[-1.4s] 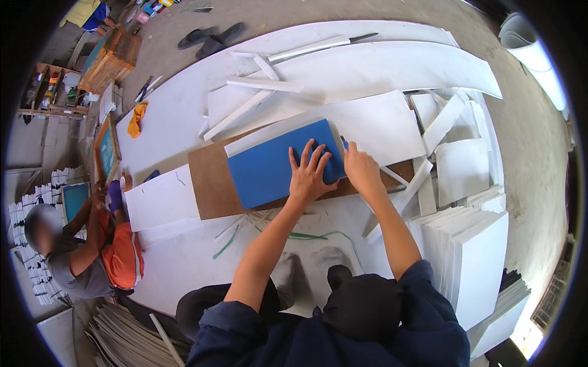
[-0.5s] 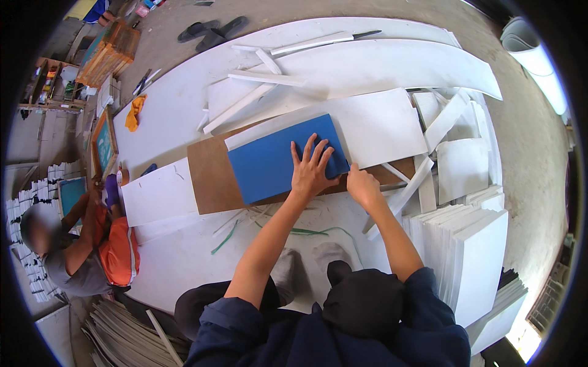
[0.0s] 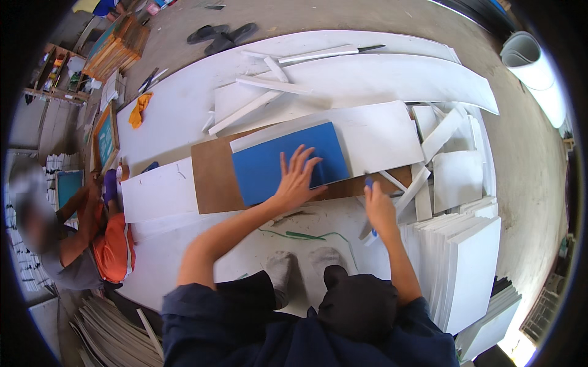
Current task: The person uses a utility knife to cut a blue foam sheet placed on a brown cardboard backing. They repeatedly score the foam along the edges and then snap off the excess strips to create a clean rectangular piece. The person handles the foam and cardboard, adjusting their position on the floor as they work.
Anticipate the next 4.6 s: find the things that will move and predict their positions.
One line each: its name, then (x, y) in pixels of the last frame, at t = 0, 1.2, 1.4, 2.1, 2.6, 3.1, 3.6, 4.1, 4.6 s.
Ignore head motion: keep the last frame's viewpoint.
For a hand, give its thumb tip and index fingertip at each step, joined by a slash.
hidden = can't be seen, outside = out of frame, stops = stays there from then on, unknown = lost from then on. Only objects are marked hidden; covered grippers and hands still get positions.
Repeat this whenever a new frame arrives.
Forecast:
blue foam sheet: (288, 163) (278, 171) stops
blue utility knife: (369, 186) (347, 157) (345, 155) (348, 163) (343, 164) (329, 146) (328, 143) (336, 169) (328, 142)
white foam sheet: (281, 131) (295, 209) (292, 208) (289, 210) (287, 211) (295, 207) (304, 206) stops
white foam offcut: (380, 137) (380, 161) (381, 162) (378, 162) stops
left hand: (322, 185)/(317, 158) (249, 187)/(224, 177) (247, 184)/(223, 173) (242, 180)/(221, 171) (240, 180)/(219, 171) (309, 147)/(302, 127) (314, 143)/(307, 130) stops
right hand: (365, 188)/(374, 190) (334, 164)/(341, 156) (333, 160)/(339, 152) (333, 167)/(341, 161) (331, 168)/(339, 161) (330, 154)/(336, 152) (331, 155)/(334, 150) (337, 178)/(341, 175) (330, 151)/(334, 150)

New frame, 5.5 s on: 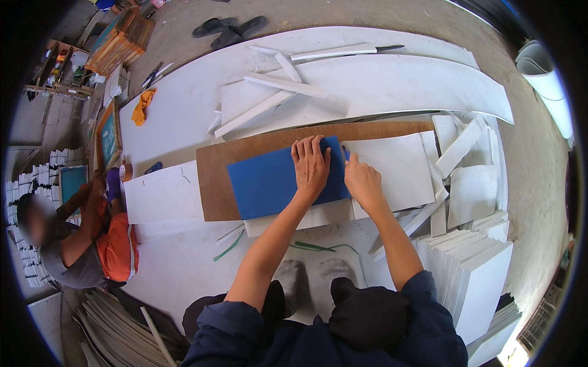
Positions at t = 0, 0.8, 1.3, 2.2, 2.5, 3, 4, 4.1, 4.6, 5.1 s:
blue foam sheet: (287, 178) (287, 177) (286, 178) (292, 177) (290, 181) (287, 181) (273, 193) (273, 194) stops
blue utility knife: (347, 155) (350, 181) (342, 151) (356, 194) (362, 192) (374, 164) (318, 158) (315, 155) (320, 167) (314, 156)
white foam sheet: (320, 215) (322, 214) (320, 216) (310, 217) (306, 221) (310, 220) (297, 224) (297, 224) (299, 230) (301, 230)
white foam offcut: (393, 172) (394, 173) (394, 172) (393, 172) (394, 172) (387, 138) (356, 133) stops
left hand: (328, 150)/(322, 136) (329, 149)/(322, 136) (329, 150)/(322, 136) (339, 157)/(322, 138) (336, 162)/(323, 140) (329, 160)/(318, 127) (302, 161)/(284, 137) (302, 161)/(285, 135) (301, 164)/(285, 144) (302, 154)/(285, 140)
right hand: (348, 166)/(355, 166) (354, 189)/(356, 185) (345, 159)/(348, 159) (356, 197)/(360, 199) (363, 196)/(365, 195) (374, 184)/(376, 168) (333, 174)/(333, 161) (330, 171)/(329, 158) (334, 182)/(332, 168) (326, 169)/(326, 159)

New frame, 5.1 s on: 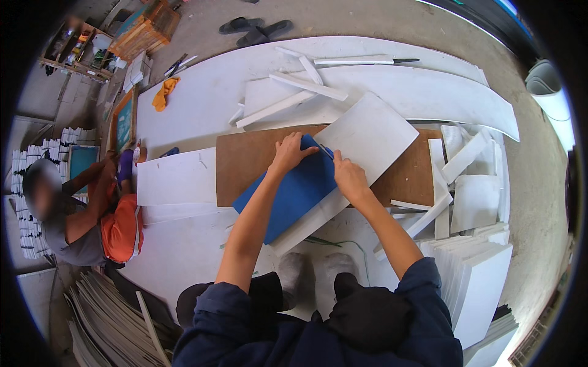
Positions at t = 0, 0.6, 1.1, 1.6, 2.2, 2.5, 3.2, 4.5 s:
blue foam sheet: (288, 190) (290, 192) (296, 180) (297, 175) (296, 175) (295, 175) (295, 174) (291, 182)
blue utility knife: (330, 153) (323, 150) (342, 156) (351, 157) (345, 157) (346, 155) (353, 174) (341, 158)
white foam offcut: (369, 136) (363, 131) (380, 140) (394, 157) stops
left hand: (318, 150)/(303, 136) (312, 149)/(298, 140) (330, 149)/(318, 133) (337, 151)/(329, 135) (336, 149)/(328, 135) (337, 149)/(329, 135) (336, 153)/(327, 136) (333, 155)/(322, 140)
right hand: (340, 166)/(340, 156) (333, 162)/(333, 153) (346, 169)/(349, 164) (352, 172)/(358, 164) (348, 175)/(353, 164) (348, 170)/(353, 161) (356, 183)/(360, 179) (345, 173)/(349, 166)

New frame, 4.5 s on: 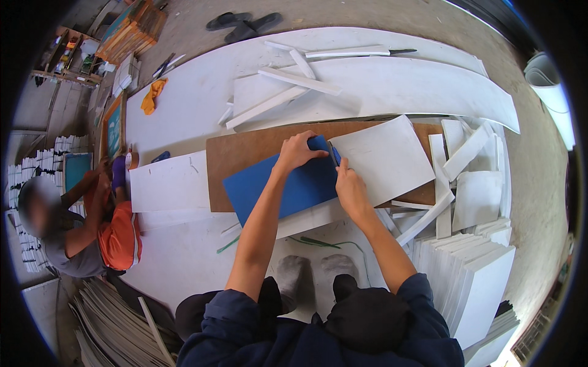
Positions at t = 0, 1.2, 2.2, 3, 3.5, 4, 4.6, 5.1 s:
blue foam sheet: (285, 184) (284, 183) (297, 170) (292, 149) (297, 170) stops
blue utility knife: (336, 157) (335, 157) (374, 153) (375, 142) (376, 161) (375, 163) stops
white foam sheet: (308, 219) (308, 218) (304, 200) (304, 200) (304, 200) (304, 200) (288, 134) (289, 135)
left hand: (327, 154)/(316, 138) (325, 151)/(313, 135) (278, 169)/(256, 151) (246, 168)/(238, 152) (251, 189)/(244, 172) (252, 190)/(246, 174) (298, 208)/(282, 172) (305, 202)/(291, 169)
right hand: (341, 172)/(345, 166) (341, 172)/(345, 166) (365, 163)/(373, 164) (361, 155)/(370, 150) (361, 176)/(371, 170) (361, 180)/(370, 173) (357, 177)/(369, 170) (355, 178)/(366, 171)

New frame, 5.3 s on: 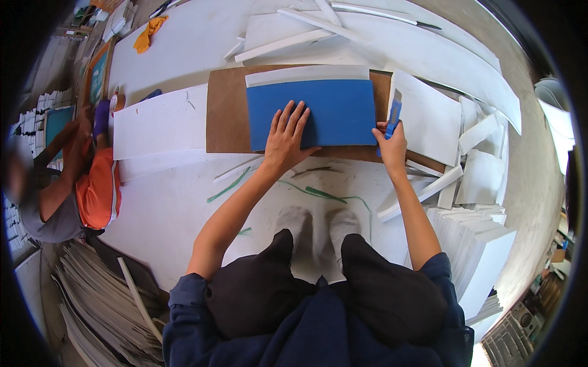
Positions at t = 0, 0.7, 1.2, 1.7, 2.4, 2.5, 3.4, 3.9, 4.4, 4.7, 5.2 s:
blue foam sheet: (312, 114) (311, 114) (303, 111) (301, 111) (307, 114) (307, 115) (307, 113) (304, 113) (306, 116) (307, 124) (305, 130)
blue utility knife: (393, 117) (386, 104) (376, 136) (364, 93) (349, 94) (346, 97) (346, 96) (344, 98) (340, 99) (342, 110) (343, 121)
white foam sheet: (308, 73) (306, 73) (321, 77) (325, 78) (334, 72) (332, 71) (336, 72) (336, 72) (336, 73) (339, 83) (340, 94)
left hand: (318, 148)/(308, 110) (268, 127)/(245, 116) (257, 94)/(235, 83) (306, 147)/(273, 129) (286, 98)/(256, 83) (286, 97)/(258, 81) (321, 135)/(310, 101) (322, 176)/(318, 143) (317, 85)/(300, 58) (321, 86)/(299, 61) (288, 123)/(257, 106)
right hand: (374, 129)/(385, 126) (370, 119)/(384, 112) (363, 144)/(379, 138) (354, 116)/(367, 102) (340, 118)/(349, 100) (339, 120)/(347, 102) (334, 120)/(346, 107) (332, 121)/(345, 108) (330, 121)/(342, 106) (332, 131)/(344, 115) (333, 139)/(345, 121)

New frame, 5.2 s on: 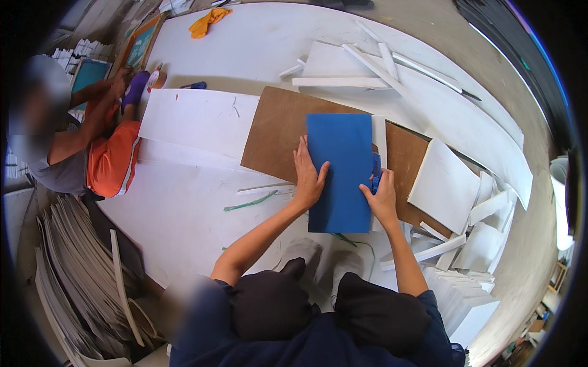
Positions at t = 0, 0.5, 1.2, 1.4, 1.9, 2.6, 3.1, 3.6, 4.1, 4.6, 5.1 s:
blue foam sheet: (340, 172) (343, 174) (342, 176) (342, 176) (342, 176) (338, 174) (335, 173) (341, 172) (343, 140) stops
blue utility knife: (376, 172) (388, 166) (468, 232) (451, 225) (412, 159) (374, 129) (371, 187) (373, 203) (379, 170) (375, 205) (380, 215)
white foam sheet: (380, 147) (381, 155) (379, 177) (379, 177) (379, 177) (377, 167) (375, 160) (378, 170) (381, 135) stops
left hand: (326, 161)/(303, 137) (328, 157)/(308, 134) (482, 218)/(472, 207) (462, 211)/(457, 204) (345, 136)/(338, 120) unknown
right hand: (362, 187)/(377, 173) (377, 180)/(384, 172) (462, 248)/(439, 248) (446, 242)/(425, 244) (406, 162)/(406, 166) (372, 140)/(380, 140) (371, 192)/(376, 193) (372, 212)/(377, 213) (377, 182)/(383, 183) (373, 213)/(379, 212) (379, 221)/(385, 219)

